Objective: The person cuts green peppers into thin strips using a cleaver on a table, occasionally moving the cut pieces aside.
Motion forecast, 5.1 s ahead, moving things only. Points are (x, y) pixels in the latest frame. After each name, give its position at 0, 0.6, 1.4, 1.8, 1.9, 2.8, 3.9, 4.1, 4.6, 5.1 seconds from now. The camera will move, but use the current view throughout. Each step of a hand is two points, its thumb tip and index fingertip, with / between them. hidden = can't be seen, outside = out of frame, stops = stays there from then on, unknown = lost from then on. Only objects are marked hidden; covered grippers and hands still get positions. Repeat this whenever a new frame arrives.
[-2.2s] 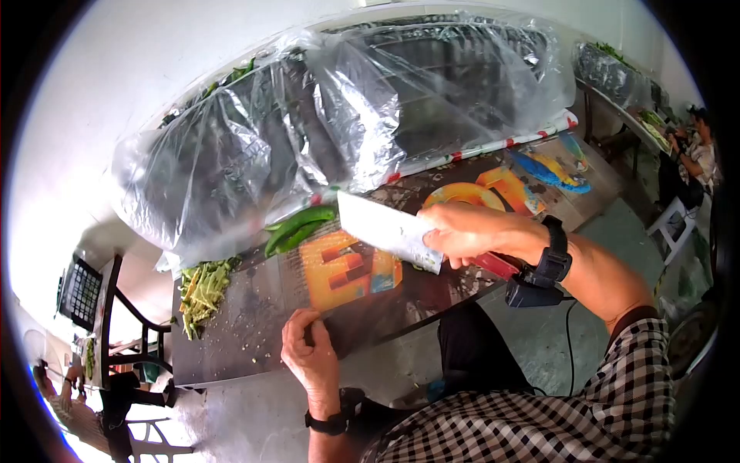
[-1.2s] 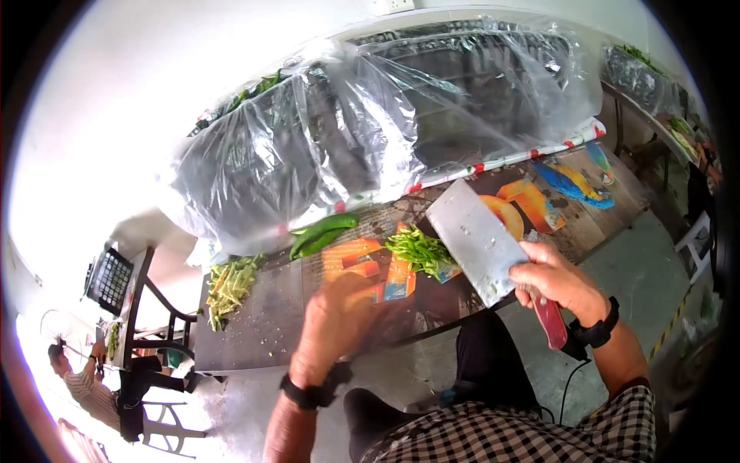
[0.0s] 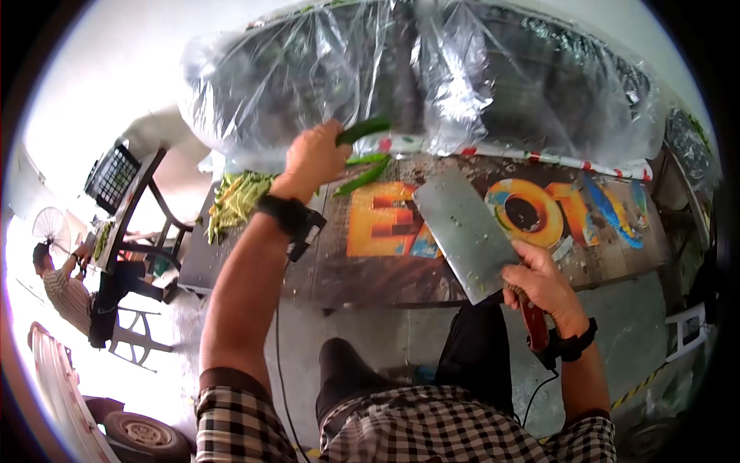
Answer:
cleaver with red handle: (472, 241) (470, 240) (469, 240) (471, 240) (471, 240) (470, 242) (465, 220) (454, 234) (450, 224) (406, 232)
large green pepper: (356, 132) (255, 237) (245, 230) (228, 190) (232, 198) (268, 288) (358, 241) (363, 251) (369, 251) (371, 261)
left hand: (343, 149)/(337, 137) (247, 257)/(242, 239) (242, 248)/(238, 237) (226, 206)/(223, 202) (226, 213)/(225, 206) (262, 305)/(264, 273) (338, 265)/(347, 232) (338, 274)/(348, 242) (353, 275)/(361, 241) (354, 286)/(364, 251)
right hand: (506, 270)/(493, 260) (507, 271)/(497, 264) (506, 273)/(497, 264) (505, 271)/(499, 260) (505, 272)/(500, 261) (505, 272)/(499, 263) (499, 257)/(496, 253) (491, 267)/(488, 260) (489, 258)/(492, 252) (454, 262)/(456, 255)

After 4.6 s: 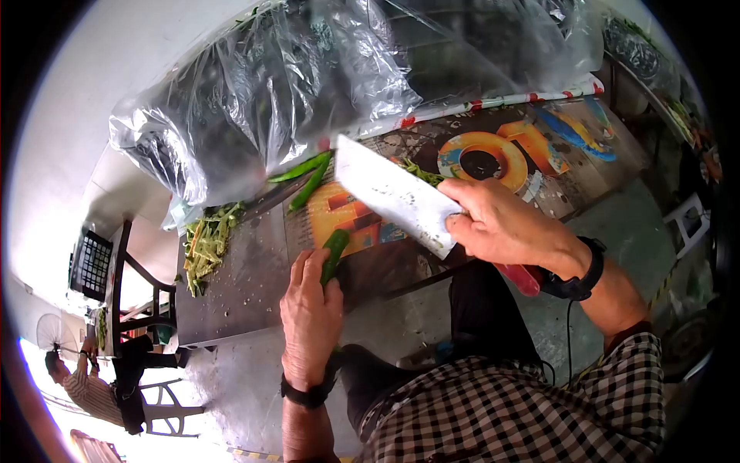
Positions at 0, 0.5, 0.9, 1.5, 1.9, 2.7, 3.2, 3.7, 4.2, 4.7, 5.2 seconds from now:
cleaver with red handle: (402, 201) (359, 225) (354, 226) (345, 230) (329, 230) (367, 169) (435, 175) (422, 204) (402, 182) (341, 215) (301, 226)
large green pepper: (332, 256) (338, 265) (337, 265) (335, 256) (333, 255) (271, 268) (286, 238) (288, 274) (330, 249) (304, 269) (318, 259)
left hand: (327, 283)/(323, 247) (333, 293)/(331, 256) (333, 294)/(334, 259) (334, 297)/(333, 260) (332, 296)/(333, 261) (272, 288)/(260, 251) (274, 255)/(279, 233) (283, 269)/(284, 243) (308, 240)/(285, 217) (280, 262)/(261, 250) (315, 274)/(298, 252)
right hand: (454, 222)/(456, 215) (418, 238)/(418, 230) (417, 241)/(418, 233) (411, 241)/(414, 234) (377, 237)/(383, 230) (419, 190)/(400, 185) (483, 203)/(471, 200) (484, 207)/(484, 202) (462, 191)/(462, 187) (394, 214)/(382, 202) (347, 220)/(336, 209)

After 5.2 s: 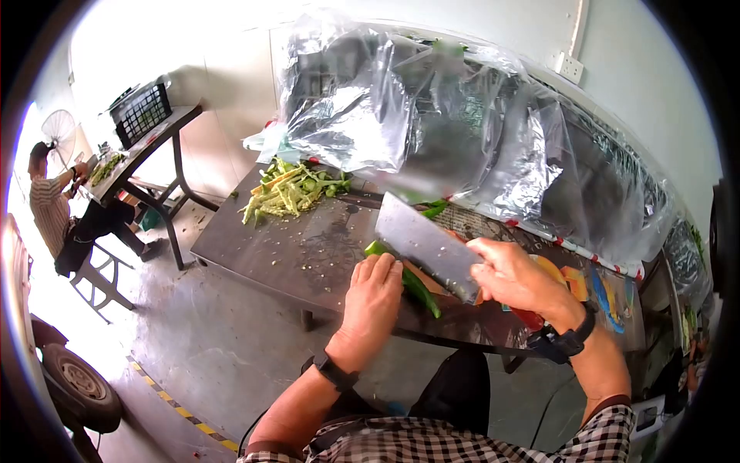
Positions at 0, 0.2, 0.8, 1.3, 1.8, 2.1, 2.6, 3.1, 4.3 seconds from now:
cleaver with red handle: (430, 248) (433, 238) (409, 245) (399, 235) (399, 231) (397, 232) (410, 238) (421, 248) (449, 273)
left hand: (397, 288)/(400, 262) (390, 291)/(393, 267) (381, 291)/(387, 271) (382, 290)/(387, 271) (381, 291)/(387, 272) (382, 289)/(386, 273) (381, 285)/(387, 272) (382, 286)/(387, 272) (387, 300)/(390, 284)
right hand: (475, 269)/(462, 255) (485, 259)/(466, 237) (465, 250)/(426, 219) (450, 233)/(407, 208) (443, 223)/(397, 209) (444, 219)/(401, 206) (453, 230)/(411, 216) (463, 243)/(418, 223) (487, 281)/(458, 265)

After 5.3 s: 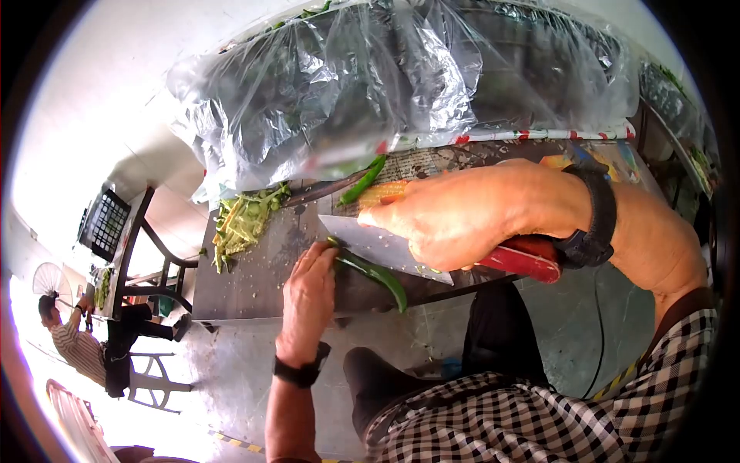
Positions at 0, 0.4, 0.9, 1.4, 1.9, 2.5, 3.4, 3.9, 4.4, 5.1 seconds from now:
cleaver with red handle: (384, 247) (389, 246) (400, 253) (401, 248) (442, 278) (465, 292) (394, 263) (394, 253) (365, 255) (356, 235)
large green pepper: (373, 271) (374, 272) (376, 275) (367, 266) (362, 264) (361, 262) (344, 272) (334, 260) (327, 264) (319, 266)
left hand: (326, 270)/(332, 252) (338, 276)/(341, 252) (343, 260)/(342, 245) (328, 254)/(326, 237) (329, 255)/(325, 241) (333, 260)/(325, 240) (359, 295)/(342, 272) (353, 297)/(339, 275) (340, 300)/(333, 285) (324, 319)/(320, 314)
right hand: (423, 242)/(398, 230) (433, 242)/(403, 229) (450, 245)/(419, 235) (439, 241)/(405, 226) (495, 290)/(468, 265) (519, 315)/(480, 266) (446, 284)/(411, 239) (442, 274)/(411, 231) (406, 281)/(378, 232) (399, 244)/(376, 205)

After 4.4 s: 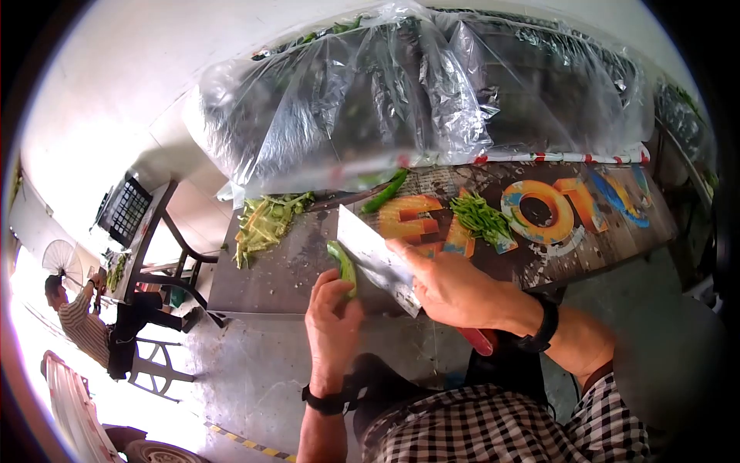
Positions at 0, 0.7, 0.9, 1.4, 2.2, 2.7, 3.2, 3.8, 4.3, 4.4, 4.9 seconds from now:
cleaver with red handle: (382, 260) (375, 242) (438, 217) (499, 231) (441, 245) (451, 254) (451, 255) (452, 272) (448, 287) (441, 289) (473, 252)
large green pepper: (345, 267) (338, 268) (381, 259) (394, 259) (402, 278) (401, 279) (403, 278) (403, 281) (404, 281) (404, 279) (412, 278)
left hand: (354, 302)/(349, 288) (338, 318)/(335, 312) (348, 304)/(350, 292) (349, 267)/(364, 255) (371, 275)/(370, 268) (369, 279)/(371, 265) (370, 276)/(373, 267) (371, 276)/(372, 268) (371, 275)/(374, 266) (371, 275)/(374, 267) (383, 277)/(384, 267)
right hand: (417, 287)/(395, 240) (414, 253)/(395, 216) (481, 241)/(467, 205) (552, 255)/(532, 222) (502, 251)/(475, 225) (507, 256)/(479, 233) (518, 265)/(489, 238) (524, 282)/(492, 260) (524, 296)/(484, 274) (524, 301)/(482, 279) (543, 271)/(521, 244)

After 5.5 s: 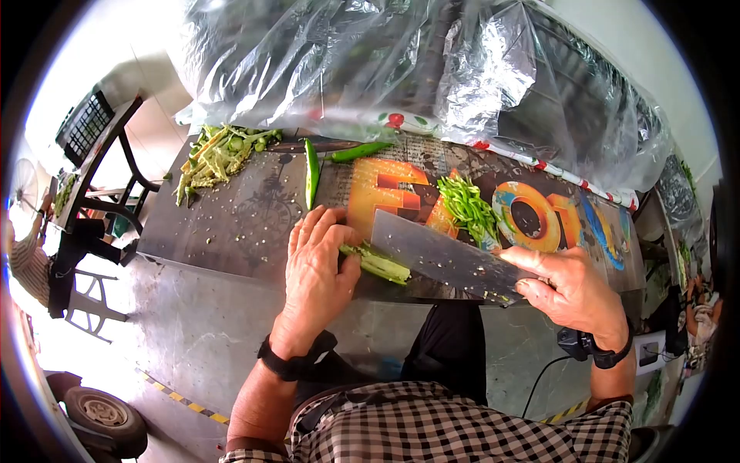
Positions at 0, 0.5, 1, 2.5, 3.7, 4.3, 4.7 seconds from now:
cleaver with red handle: (451, 257) (450, 254) (451, 253) (445, 284) (447, 285) (478, 259) (498, 237)
large green pepper: (377, 264) (378, 261) (377, 268) (361, 259) (345, 242) (365, 261) (369, 220)
left hand: (346, 258)/(351, 239) (347, 260)/(353, 239) (349, 260)/(355, 239) (319, 212)/(317, 204) (310, 184)/(297, 183) (336, 242)/(348, 224) (330, 228)/(345, 212)
right hand: (519, 284)/(500, 251) (516, 280)/(497, 244) (512, 269)/(491, 241) (497, 300)/(474, 281) (500, 304)/(476, 283) (524, 288)/(504, 269) (540, 274)/(523, 248)

